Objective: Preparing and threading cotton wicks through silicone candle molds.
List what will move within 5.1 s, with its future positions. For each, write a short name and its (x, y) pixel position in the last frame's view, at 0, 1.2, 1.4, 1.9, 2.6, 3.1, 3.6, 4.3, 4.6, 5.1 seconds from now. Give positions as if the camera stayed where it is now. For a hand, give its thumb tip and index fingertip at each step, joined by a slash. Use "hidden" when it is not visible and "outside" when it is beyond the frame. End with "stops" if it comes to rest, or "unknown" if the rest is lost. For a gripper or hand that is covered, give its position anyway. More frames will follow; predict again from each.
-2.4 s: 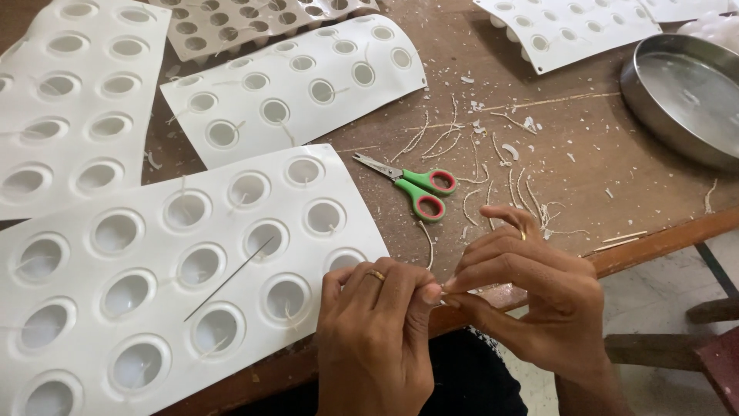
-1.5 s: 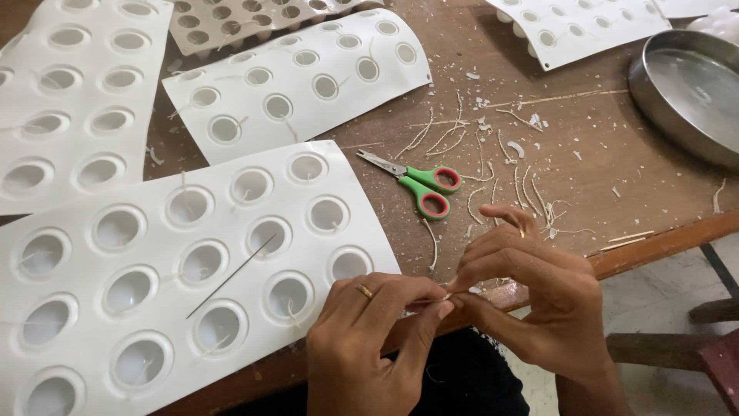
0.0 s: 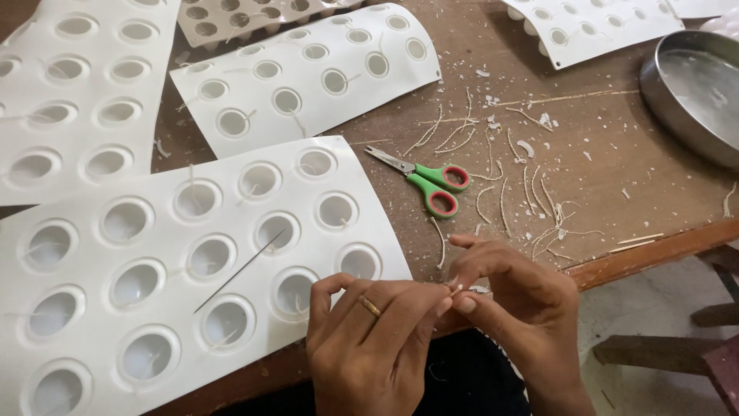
twisted cotton wick: (451, 294) (445, 297) (444, 300) (433, 303) (440, 295) (444, 297) (443, 298) (435, 299) (438, 301) (436, 292)
left hand: (441, 293)/(436, 294) (438, 297)/(428, 290) (435, 293)/(431, 291) (446, 296)/(437, 284) (430, 293)/(434, 290) (439, 298)/(436, 293) (427, 297)/(431, 291) (428, 308)/(424, 303) (433, 308)/(430, 295) (425, 291)/(425, 294)

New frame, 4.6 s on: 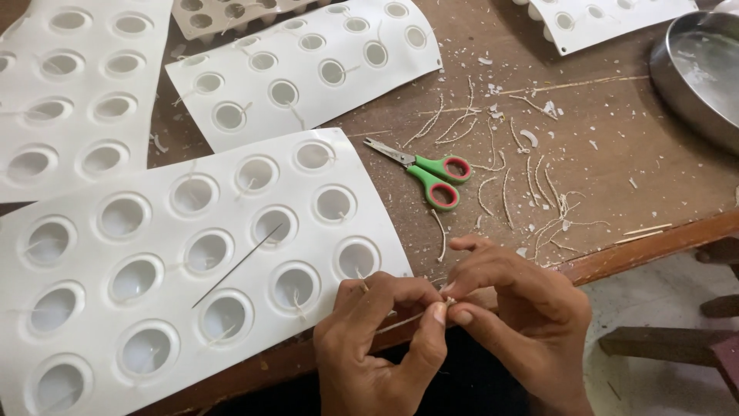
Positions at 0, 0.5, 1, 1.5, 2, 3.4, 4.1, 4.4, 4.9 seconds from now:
twisted cotton wick: (439, 304) (437, 294) (411, 278) (351, 294) (402, 306) (434, 291) (417, 285) (355, 294) (366, 302)
thin cotton wick strand: hidden hidden (465, 276) (487, 237) (471, 221) (465, 231) stops
thin cotton wick strand: hidden hidden hidden hidden hidden hidden (456, 282) (530, 237) (551, 210)
left hand: (434, 312)/(431, 298) (426, 294)/(426, 297) (353, 269)/(363, 260) (327, 272)/(336, 263) (384, 277)/(389, 275) (443, 300)/(423, 282) (379, 287)/(380, 280) (347, 278)/(348, 277) (361, 284)/(362, 280)
right hand: (455, 306)/(457, 292) (450, 307)/(450, 294) (489, 281)/(490, 275) (501, 239)/(503, 223) (480, 214)/(478, 202) (444, 295)/(447, 282) (485, 273)/(480, 269) (548, 237)/(542, 233) (559, 211)/(567, 197)

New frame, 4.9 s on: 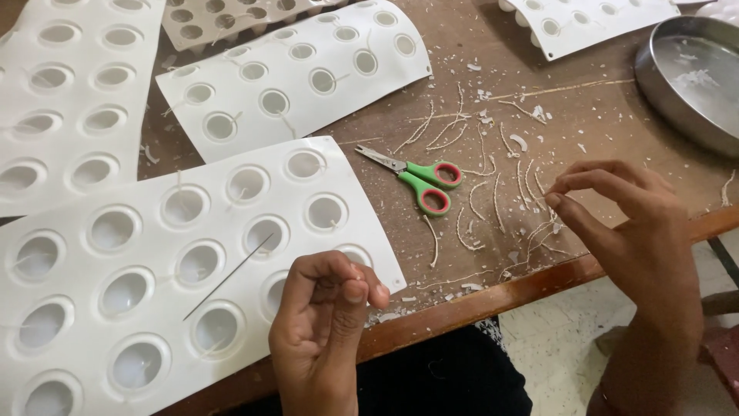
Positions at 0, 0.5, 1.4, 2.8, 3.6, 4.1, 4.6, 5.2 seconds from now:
green and red scissors: (413, 176) (413, 176) (413, 176) (417, 180) (264, 210) (220, 231) (215, 224) (206, 230)
twisted cotton wick: (364, 298) (397, 320) (450, 290) (553, 201) (458, 168) (422, 168) (417, 177) (417, 177)
thin cotton wick strand: (544, 206) (512, 194) (514, 198) (514, 198) hidden hidden hidden hidden
left hand: (359, 280)/(359, 277) (404, 281)/(399, 274) (444, 297)/(434, 284) (404, 191)/(417, 173) (267, 236)/(290, 183) (186, 263)/(233, 210) (223, 255)/(235, 207) (350, 276)/(347, 253)
right hand: (552, 206)/(559, 192) (517, 182)/(522, 176) (460, 287)/(462, 273) (553, 202)/(555, 193) (463, 169)/(459, 164) (414, 163)/(407, 156) (423, 223)/(412, 211) (427, 222)/(435, 209)

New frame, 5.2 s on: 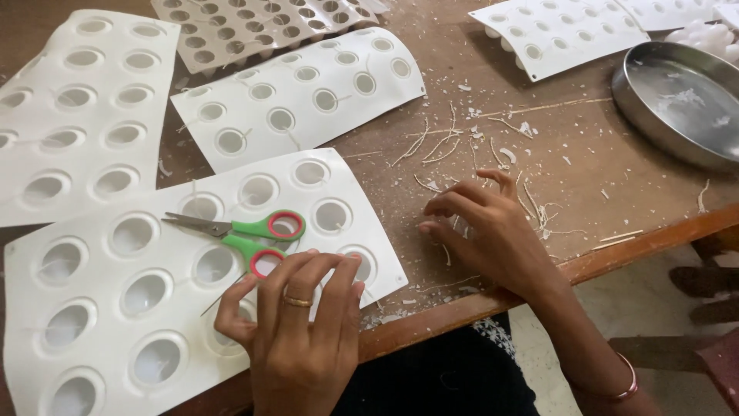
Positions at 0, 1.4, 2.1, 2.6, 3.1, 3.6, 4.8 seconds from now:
twisted cotton wick: (447, 253) (394, 229) (406, 236) (413, 253) (432, 268) (444, 269) (435, 258)
left hand: (354, 280)/(351, 258) (290, 297)/(280, 265) (410, 249)/(388, 229) (396, 261)/(392, 249) (422, 263)/(412, 256) (433, 265)/(427, 275) (426, 260)/(421, 255)
right hand: (425, 230)/(431, 218) (392, 227)/(385, 218) (419, 228)/(408, 224) (431, 256)/(426, 236) (445, 274)/(449, 255) (452, 273)/(458, 262) (444, 256)/(440, 254)

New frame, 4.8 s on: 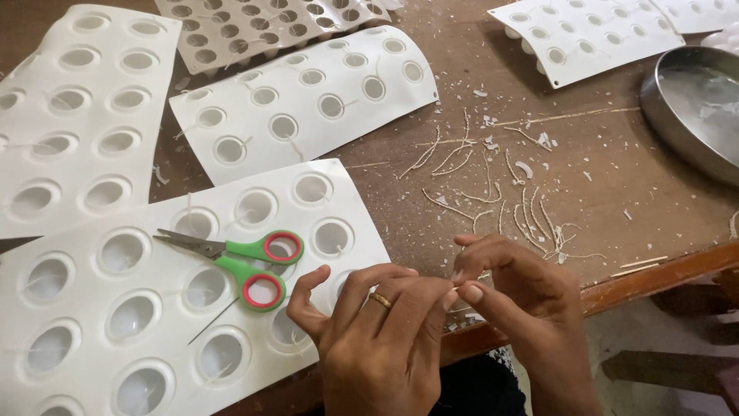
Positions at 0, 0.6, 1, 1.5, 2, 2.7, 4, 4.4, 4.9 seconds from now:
twisted cotton wick: (456, 288) (460, 280) (455, 274) (455, 269) (455, 270) (461, 268) (430, 266) (431, 257) (435, 255)
short cotton wick strand: hidden hidden hidden hidden hidden hidden (448, 235) (435, 235) (434, 226)
left hand: (447, 294)/(442, 288) (451, 285)/(447, 272) (449, 280)/(440, 274) (447, 276)/(439, 267) (446, 274)/(438, 271) (459, 272)/(454, 254) (385, 256)/(385, 252) (395, 252)/(395, 251) (404, 251)/(402, 247)
right hand: (465, 283)/(460, 282) (465, 277)/(464, 263) (454, 279)/(462, 266) (458, 277)/(454, 264) (459, 271)/(458, 261) (460, 270)/(458, 268) (472, 242)/(473, 229) (448, 234)/(448, 219) (459, 230)/(454, 217)

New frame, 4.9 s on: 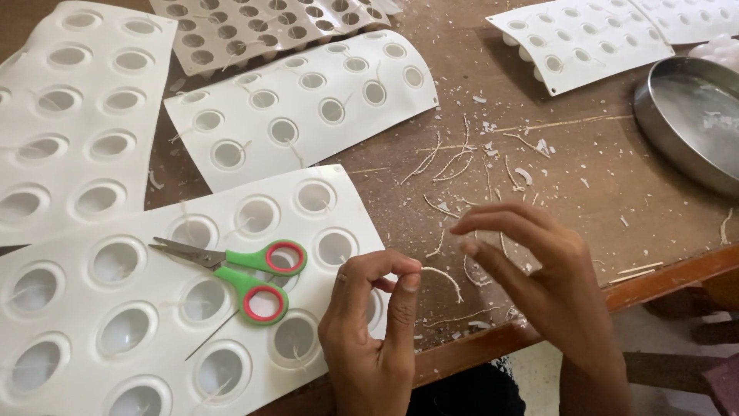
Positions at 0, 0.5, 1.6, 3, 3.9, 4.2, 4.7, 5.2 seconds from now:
twisted cotton wick: (442, 276) (424, 276) (437, 283) (440, 291) (445, 291) (440, 289) (360, 287) (379, 287)
thin cotton wick strand: hidden hidden hidden hidden hidden hidden (517, 225) (422, 223)
left hand: (410, 272)/(408, 268) (417, 274)/(412, 275) (429, 284)/(424, 280) (402, 281)/(411, 267) (433, 289)/(429, 291) (424, 289)/(423, 291) (344, 273)/(348, 258) (365, 277)/(362, 268)
right hand: (464, 248)/(458, 234) (438, 284)/(438, 270) (449, 291)/(449, 270) (472, 276)/(458, 277) (449, 301)/(451, 279) (459, 288)/(454, 278) (531, 235)/(526, 226) (430, 221)/(431, 209)

